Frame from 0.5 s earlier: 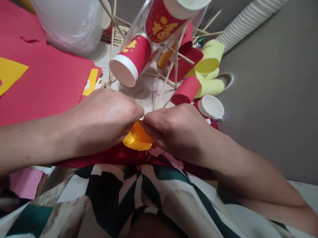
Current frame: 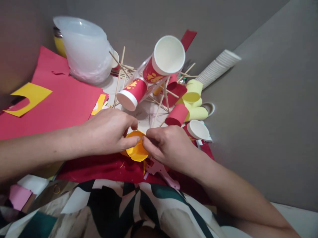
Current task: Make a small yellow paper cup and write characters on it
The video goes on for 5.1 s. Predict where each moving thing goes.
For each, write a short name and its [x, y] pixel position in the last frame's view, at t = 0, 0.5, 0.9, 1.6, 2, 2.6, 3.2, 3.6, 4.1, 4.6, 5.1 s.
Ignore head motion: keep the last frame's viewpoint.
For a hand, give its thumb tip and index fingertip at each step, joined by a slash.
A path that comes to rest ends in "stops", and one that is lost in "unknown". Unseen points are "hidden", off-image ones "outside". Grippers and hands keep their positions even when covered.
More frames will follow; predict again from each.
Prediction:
yellow paper cup: [137, 147] [134, 154] [136, 155] [135, 152] [135, 157] [135, 161] [134, 151] [132, 156] [134, 159] [135, 151] [134, 155]
left hand: [134, 136]/[130, 137] [129, 139]/[127, 144] [131, 139]/[127, 147] [129, 141]/[126, 144] [129, 142]/[123, 149] [124, 146]/[122, 151] [137, 139]/[127, 140] [127, 140]/[120, 148] [124, 147]/[117, 152] [133, 132]/[131, 133] [128, 141]/[124, 148]
right hand: [145, 139]/[153, 150] [140, 144]/[152, 145] [143, 143]/[147, 149] [145, 143]/[158, 153] [138, 144]/[145, 148] [141, 147]/[151, 156] [143, 143]/[150, 152] [137, 150]/[143, 146] [146, 152]/[147, 157] [144, 144]/[152, 152] [137, 145]/[146, 144]

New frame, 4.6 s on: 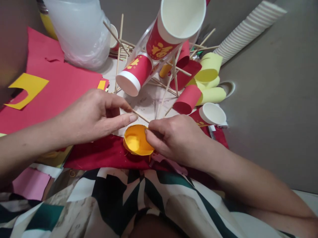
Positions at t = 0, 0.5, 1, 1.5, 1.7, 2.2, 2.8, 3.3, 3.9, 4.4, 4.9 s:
yellow paper cup: [138, 140] [137, 144] [142, 141] [155, 129] [161, 132] [151, 127] [151, 137] [159, 157] [157, 153] [149, 131] [150, 134]
left hand: [134, 119]/[132, 121] [130, 129]/[125, 137] [138, 126]/[134, 131] [160, 162]/[159, 102] [167, 162]/[166, 114] [153, 151]/[154, 125] [146, 156]/[158, 136] [152, 176]/[166, 161] [148, 165]/[164, 156] [156, 151]/[155, 124] [157, 151]/[151, 116]
right hand: [148, 132]/[156, 140] [140, 134]/[150, 132] [149, 126]/[155, 136] [168, 118]/[173, 127] [188, 117]/[182, 127] [198, 115]/[194, 119] [231, 119]/[206, 139] [172, 139]/[171, 141] [180, 131]/[173, 146] [188, 129]/[182, 111] [159, 140]/[158, 142]

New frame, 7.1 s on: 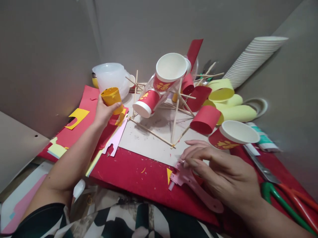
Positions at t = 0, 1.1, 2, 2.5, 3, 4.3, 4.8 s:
yellow paper cup: [113, 100] [133, 105] [158, 150] [185, 145] [181, 157] [175, 151] [182, 146]
left hand: [122, 104]/[109, 95] [132, 106]/[129, 89] [159, 143]/[166, 136] [155, 129]/[153, 133] [158, 135]/[153, 140] [170, 134]/[150, 151] [168, 120]/[163, 137]
right hand: [186, 159]/[190, 168] [196, 153]/[201, 152] [208, 144]/[201, 142] [221, 146]/[215, 145] [208, 145]/[201, 149] [192, 144]/[193, 150] [199, 137]/[199, 145]

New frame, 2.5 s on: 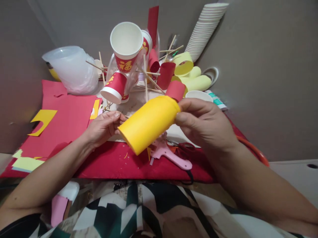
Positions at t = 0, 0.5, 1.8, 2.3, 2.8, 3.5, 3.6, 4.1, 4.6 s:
yellow paper cup: [149, 124] [148, 136] [143, 132] [148, 126] [142, 128] [140, 127] [139, 124] [133, 123] [130, 120]
left hand: [125, 115]/[124, 120] [128, 120]/[126, 127] [139, 117]/[125, 138] [136, 104]/[136, 122] [148, 126]/[149, 115] [145, 128]/[150, 124] [143, 126]/[147, 121] [139, 126]/[141, 116] [133, 121]/[137, 114]
right hand: [175, 117]/[173, 117] [166, 119]/[164, 124] [155, 121]/[160, 127] [160, 113]/[164, 121] [164, 107]/[155, 117] [188, 88]/[168, 94] [195, 83]/[176, 87] [159, 96]/[156, 100] [167, 103]/[172, 106]

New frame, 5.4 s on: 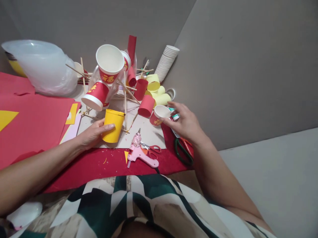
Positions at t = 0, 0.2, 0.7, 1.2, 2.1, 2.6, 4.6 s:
red and white paper cup with gold character: [160, 116] [159, 116] [172, 89] [162, 88] stops
pink hot glue gun: [140, 154] [140, 154] [140, 154] [140, 154] [138, 153] [159, 131] [160, 144]
right hand: [160, 119]/[165, 106] [160, 119]/[160, 119] [172, 92]/[172, 91] [173, 90]/[169, 90] [145, 165]/[144, 152] [164, 139]/[164, 126] unknown

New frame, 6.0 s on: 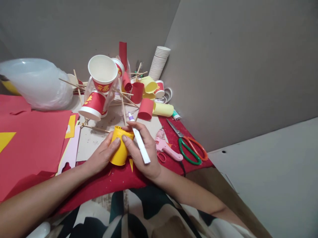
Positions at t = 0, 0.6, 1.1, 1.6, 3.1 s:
yellow paper cup: [120, 146] [126, 149] [123, 146] [124, 147] [117, 139]
red and white paper cup with gold character: [158, 89] [158, 89] [160, 88] [161, 87] [144, 125]
purple and white marker: [139, 140] [195, 88] [174, 77] [166, 73] [155, 121]
left hand: [121, 138]/[125, 131] [130, 157]/[134, 144] [125, 147]/[132, 143] [124, 150]/[132, 143] [115, 127]/[125, 133]
right hand: [124, 138]/[127, 125] [175, 85]/[183, 73] unknown

